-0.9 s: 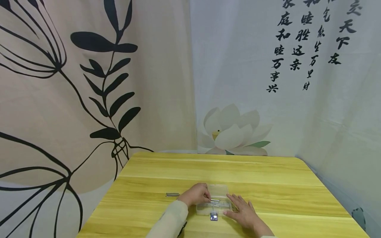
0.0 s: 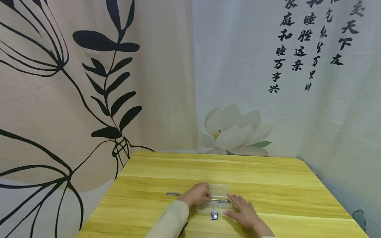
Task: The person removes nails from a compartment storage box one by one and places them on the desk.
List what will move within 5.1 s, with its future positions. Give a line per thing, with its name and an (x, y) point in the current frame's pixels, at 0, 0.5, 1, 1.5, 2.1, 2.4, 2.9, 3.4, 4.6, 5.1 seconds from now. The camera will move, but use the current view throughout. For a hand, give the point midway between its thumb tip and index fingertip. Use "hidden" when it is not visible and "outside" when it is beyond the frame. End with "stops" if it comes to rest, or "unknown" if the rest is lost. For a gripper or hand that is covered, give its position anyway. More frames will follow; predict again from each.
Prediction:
thin silver nail: hidden hidden hidden hidden hidden (211, 196) (205, 190) (187, 188) (173, 190) (173, 191)
left hand: (208, 201) (209, 201) (209, 201) (209, 201) (209, 201) (209, 198) (200, 191) (181, 189) (169, 191) (169, 188)

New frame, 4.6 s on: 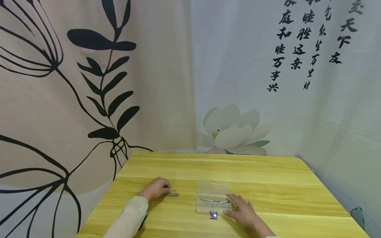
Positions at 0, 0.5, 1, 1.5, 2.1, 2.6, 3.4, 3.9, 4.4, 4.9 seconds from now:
left hand: (168, 191) (168, 188) (181, 182) (194, 187) (201, 192) (208, 193) (209, 194) (209, 196) stops

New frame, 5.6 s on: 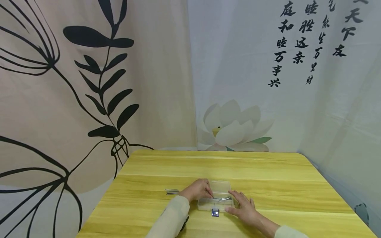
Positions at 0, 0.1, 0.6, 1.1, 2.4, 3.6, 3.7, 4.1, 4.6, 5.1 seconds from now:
thin silver nail: hidden hidden (213, 197) (214, 193) (201, 180) (176, 185) (175, 186) (174, 188) stops
left hand: (209, 198) (209, 198) (209, 198) (208, 193) (195, 181) (170, 185) (169, 185) (167, 187) (168, 186) (173, 181)

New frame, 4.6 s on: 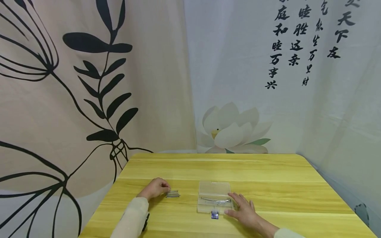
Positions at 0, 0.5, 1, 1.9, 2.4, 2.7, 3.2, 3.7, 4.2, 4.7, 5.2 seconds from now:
left hand: (166, 189) (171, 184) (187, 182) (200, 190) (202, 193) (203, 194) (204, 197) stops

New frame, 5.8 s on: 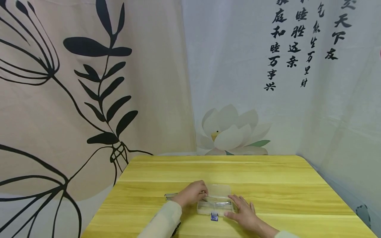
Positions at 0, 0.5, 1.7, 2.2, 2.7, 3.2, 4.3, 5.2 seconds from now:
thin silver nail: (209, 195) (207, 191) (178, 187) (172, 191) stops
left hand: (204, 196) (201, 191) (172, 187) (165, 190) (166, 191) (175, 186) (201, 196) (200, 197)

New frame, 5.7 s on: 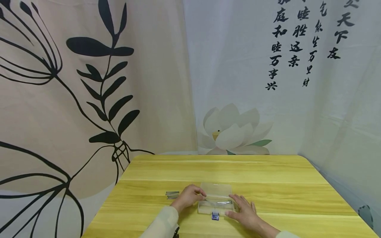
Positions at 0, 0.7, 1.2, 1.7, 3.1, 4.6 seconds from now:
thin silver nail: (208, 201) (208, 201) (208, 201) (208, 201) (207, 201) (179, 186)
left hand: (202, 197) (202, 197) (206, 197) (204, 198) (203, 201) (174, 186)

